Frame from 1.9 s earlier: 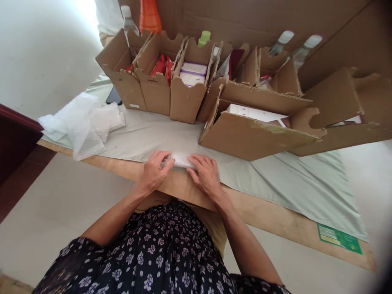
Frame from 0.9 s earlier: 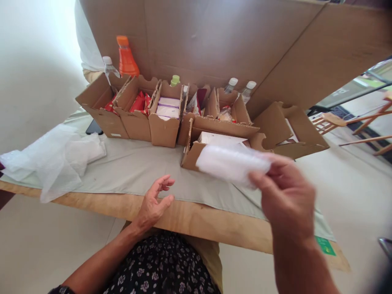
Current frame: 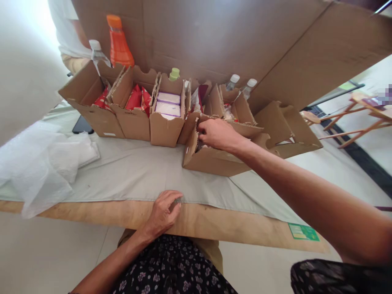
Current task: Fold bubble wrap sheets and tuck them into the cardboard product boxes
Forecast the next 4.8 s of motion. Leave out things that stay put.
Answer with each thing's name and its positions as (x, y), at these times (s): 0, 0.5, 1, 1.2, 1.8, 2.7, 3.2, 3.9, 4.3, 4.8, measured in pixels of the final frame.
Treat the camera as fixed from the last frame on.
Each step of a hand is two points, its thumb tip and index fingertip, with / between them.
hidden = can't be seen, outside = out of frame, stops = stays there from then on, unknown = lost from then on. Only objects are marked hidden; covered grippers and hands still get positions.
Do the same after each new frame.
cardboard box with white carton: (222, 155) (222, 155) (260, 153) (278, 162) (287, 198) (282, 173) (271, 146) (273, 132) stops
cardboard box with red snack bag: (236, 108) (236, 108) (236, 108) (236, 108) (236, 108) (236, 108) (236, 108) (233, 123) (237, 129) (273, 203)
left hand: (176, 202)/(183, 196) (182, 186)/(182, 167) (218, 181)/(207, 147) (224, 190)/(213, 156) (233, 193)/(231, 165) (244, 177)/(240, 162) (239, 173)/(235, 164) (234, 167)/(225, 157) (216, 180)/(211, 167) (207, 190)/(201, 165)
right hand: (204, 135)/(200, 137) (276, 152)/(271, 149) (275, 180)/(278, 170) (290, 192)/(293, 184) (283, 227)/(293, 222) (245, 215)/(272, 206) (236, 180)/(245, 167) (239, 136)/(240, 121) (238, 145)/(231, 143) (315, 246)/(311, 237)

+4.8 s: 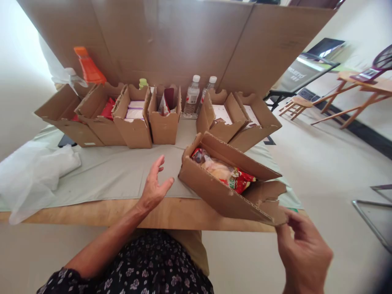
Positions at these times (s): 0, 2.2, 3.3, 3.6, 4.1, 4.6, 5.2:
cardboard box with red snack bag: (230, 181) (194, 139) stops
bubble wrap sheet: (32, 189) (5, 171) (170, 196) (170, 199) (172, 200) (172, 200) (156, 193)
left hand: (171, 178)/(164, 156) outside (149, 213)/(156, 199) (143, 232)/(149, 207) (144, 206)/(147, 208) (150, 195)/(146, 193) (150, 172)/(153, 160)
right hand: (268, 214)/(269, 209) (197, 189)/(198, 188) (178, 197)/(173, 189) (201, 227)/(191, 209) (198, 209)/(195, 207) (190, 194)/(195, 186) (161, 215)/(159, 197)

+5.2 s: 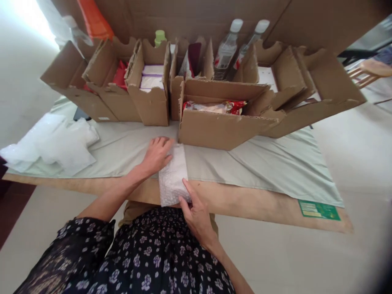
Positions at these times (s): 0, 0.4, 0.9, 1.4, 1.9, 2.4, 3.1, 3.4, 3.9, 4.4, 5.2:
cardboard box with red snack bag: (225, 117) (225, 117) (225, 117) (225, 117) (225, 117) (225, 117) (225, 117) (225, 117) (227, 116) (226, 114) (227, 108)
bubble wrap sheet: (174, 175) (174, 174) (172, 168) (173, 168) (173, 169) (170, 184) (184, 187) (251, 148) (273, 95) (246, 115) (253, 149)
left hand: (168, 154)/(171, 141) (166, 207)/(173, 194) (164, 183)/(163, 166) (162, 189)/(168, 182) (163, 173)/(163, 165) (172, 185)/(173, 175) (181, 190)/(183, 182) (177, 173)/(182, 162) (194, 128)/(206, 96) (195, 128)/(210, 106) (184, 132)/(175, 102)
right hand: (181, 198)/(179, 181) (183, 191)/(180, 186) (181, 197)/(172, 188) (177, 184)/(171, 182) (181, 182)/(174, 174) (178, 189)/(180, 176) (190, 192)/(187, 177) (260, 153)/(261, 138) (273, 105)/(277, 95) (247, 124)/(260, 120) (314, 106)/(310, 109)

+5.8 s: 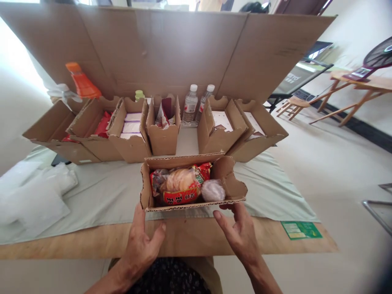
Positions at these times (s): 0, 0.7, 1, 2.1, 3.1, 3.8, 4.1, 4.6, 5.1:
cardboard box with red snack bag: (191, 185) (188, 181) (207, 174) (210, 153) (197, 138) (191, 119) stops
cardboard box with maroon and white pouch: (164, 125) (164, 125) (164, 125) (164, 125) (164, 125) (164, 125) (164, 125) (164, 125) (156, 134)
left hand: (158, 217)/(149, 196) (160, 225)/(146, 200) (170, 183)/(168, 163) (192, 163)/(188, 147) (184, 169)/(181, 162) (178, 154)/(179, 155) (181, 157)/(183, 155) (164, 203)/(167, 200) (152, 200)/(155, 195)
right hand: (217, 208)/(223, 207) (213, 198)/(218, 186) (222, 213)/(232, 197) (211, 188)/(217, 181) (246, 165)/(246, 159) (195, 168)/(194, 160) (195, 170)/(193, 164) (172, 142)/(171, 122) (170, 146)/(169, 147)

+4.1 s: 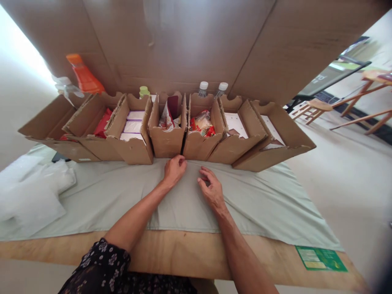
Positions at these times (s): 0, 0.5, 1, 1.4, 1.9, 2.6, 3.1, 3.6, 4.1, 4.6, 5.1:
cardboard box with maroon and white pouch: (168, 126) (168, 126) (161, 138) (208, 201) (209, 177) (207, 164) stops
bubble wrap sheet: hidden hidden hidden hidden hidden hidden hidden (33, 208) (93, 241) (82, 274) (75, 274)
bubble wrap sheet: hidden hidden hidden hidden hidden hidden hidden (29, 189) (94, 225) (99, 238) hidden
left hand: (184, 161)/(186, 160) (161, 214)/(166, 211) (148, 210)/(152, 205) (143, 216)/(137, 192) (171, 202)/(168, 181) (164, 270)/(175, 251) (61, 203)/(24, 193) (22, 224)/(30, 202) (89, 282)/(93, 238) (78, 291)/(93, 269) outside/(75, 259)
right hand: (199, 178)/(196, 171) (174, 147)/(174, 125) (171, 152)/(170, 152) (261, 238)/(264, 215) (221, 206)/(227, 194) (206, 222)/(206, 207) unknown

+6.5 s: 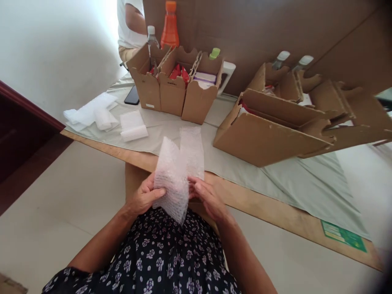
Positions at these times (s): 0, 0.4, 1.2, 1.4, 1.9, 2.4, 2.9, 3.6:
bubble wrap sheet: (171, 180) (191, 182) (195, 166) (195, 165) (193, 164) (194, 152) (194, 157) (198, 154)
bubble wrap sheet: (192, 152) (192, 152) (192, 152) (192, 152) (192, 152) (192, 152) (202, 134) (205, 131)
left hand: (165, 189)/(168, 172) (181, 199)/(173, 173) (183, 189)/(186, 183) (184, 189)/(186, 183) (175, 184)/(184, 173) (182, 165)/(187, 167) (182, 171)/(188, 164) (186, 161)/(187, 153)
right hand: (197, 181)/(186, 177) (204, 166)/(203, 161) (201, 154)/(202, 143) (200, 154)/(201, 144) (193, 159)/(189, 154) (210, 159)/(202, 154) (204, 173)/(198, 168) (207, 173)/(207, 161)

